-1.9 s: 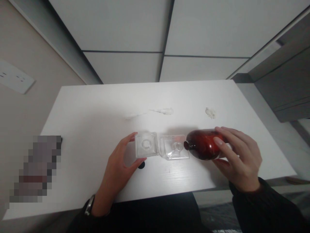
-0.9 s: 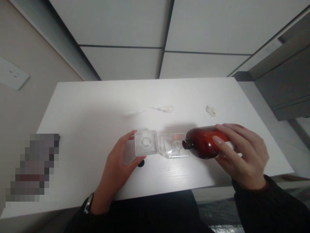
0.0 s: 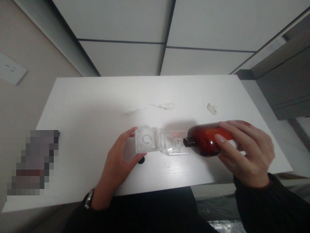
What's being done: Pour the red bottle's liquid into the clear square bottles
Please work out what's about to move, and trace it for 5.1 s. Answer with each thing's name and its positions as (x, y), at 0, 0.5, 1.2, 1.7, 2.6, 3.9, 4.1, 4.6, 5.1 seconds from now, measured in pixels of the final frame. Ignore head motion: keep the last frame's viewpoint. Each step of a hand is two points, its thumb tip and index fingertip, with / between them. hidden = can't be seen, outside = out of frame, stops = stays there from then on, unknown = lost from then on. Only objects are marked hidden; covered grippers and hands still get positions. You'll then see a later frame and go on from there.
red bottle: (213, 139) (215, 138) (217, 137) (217, 138) (218, 137) (222, 137) (223, 137) (223, 137) (219, 137)

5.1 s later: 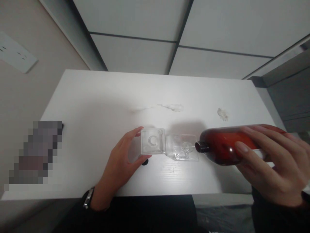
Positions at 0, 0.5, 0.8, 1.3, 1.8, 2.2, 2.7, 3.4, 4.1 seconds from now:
right hand: (237, 146)/(237, 146) (239, 145)/(237, 146) (240, 146)/(235, 143) (240, 145)/(236, 145) (237, 146)/(236, 146) (241, 145)/(236, 147) (241, 144)/(234, 145) (239, 143)/(233, 147) (244, 143)/(232, 146)

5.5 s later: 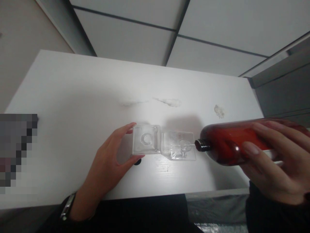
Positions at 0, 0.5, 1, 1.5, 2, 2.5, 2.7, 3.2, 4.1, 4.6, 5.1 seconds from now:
red bottle: hidden (242, 142) (244, 141) (244, 141) (245, 141) (246, 140) (245, 141) (247, 140) (259, 162) (260, 198) (277, 213)
clear square bottle: (147, 139) (147, 139) (147, 139) (147, 139) (147, 139) (147, 139) (147, 139) (147, 140) (146, 136) (148, 142) (151, 148)
left hand: (141, 152)/(135, 126) (140, 152)/(136, 127) (140, 152)/(136, 127) (140, 152)/(137, 127) (141, 152)/(137, 128) (141, 152)/(137, 126) (141, 152)/(136, 126) (141, 151)/(136, 125) (144, 154)/(135, 123) (143, 154)/(146, 128) (148, 161)/(149, 136)

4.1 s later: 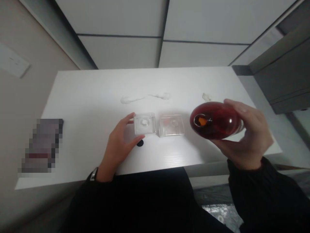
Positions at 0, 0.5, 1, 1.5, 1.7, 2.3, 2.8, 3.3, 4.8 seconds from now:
red bottle: (217, 120) (231, 151) (243, 159) (215, 144) (209, 142) (215, 147) (208, 150) (191, 141) (187, 137)
clear square bottle: (145, 124) (147, 128) (149, 132) (153, 128) (153, 128) (149, 128) (157, 137) stops
left hand: (144, 136)/(134, 114) (143, 135)/(143, 116) (147, 139)/(146, 121) (160, 138)/(163, 108) (164, 137)/(168, 103) (149, 138)/(143, 103) (155, 153)/(155, 123) (135, 126)/(130, 128) (132, 125)/(116, 142)
right hand: (202, 130)/(237, 108) (210, 161)/(247, 136) (224, 171)/(255, 141) (203, 155)/(221, 129) (198, 153)/(217, 128) (198, 155)/(225, 129) (194, 159)/(224, 136) (190, 148)/(202, 131) (193, 142)/(185, 130)

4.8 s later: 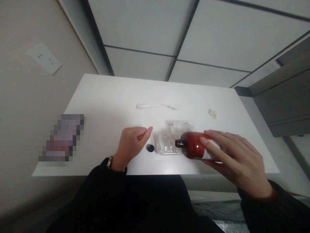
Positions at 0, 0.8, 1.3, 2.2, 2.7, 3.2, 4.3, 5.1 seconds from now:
red bottle: (200, 146) (200, 145) (198, 143) (198, 143) (197, 143) (197, 143) (200, 145) (225, 162)
left hand: (150, 128)/(135, 141) (151, 129)/(136, 142) (151, 130)/(136, 143) (151, 129)/(136, 144) (152, 140)/(165, 138) (150, 135)/(157, 137) (147, 131)/(153, 134) (162, 147)/(162, 129)
right hand: (203, 151)/(201, 138) (205, 149)/(197, 138) (206, 147)/(194, 137) (205, 148)/(193, 137) (206, 148)/(194, 136) (207, 148)/(196, 137) (204, 151)/(196, 136) (214, 172)/(234, 147)

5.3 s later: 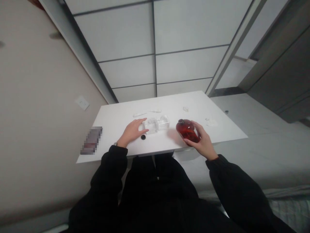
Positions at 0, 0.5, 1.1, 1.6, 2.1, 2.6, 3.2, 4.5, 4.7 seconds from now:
red bottle: (187, 130) (185, 123) (178, 114) (176, 113) (174, 112) (173, 111) stops
left hand: (148, 129)/(147, 120) (140, 121)/(139, 114) (131, 119)/(127, 129) (132, 120)/(127, 128) stops
right hand: (183, 138)/(190, 122) (182, 131)/(188, 116) (179, 119)/(176, 109) (178, 117)/(173, 108) (178, 116)/(171, 107) (177, 115)/(168, 106) (177, 114)/(167, 106) stops

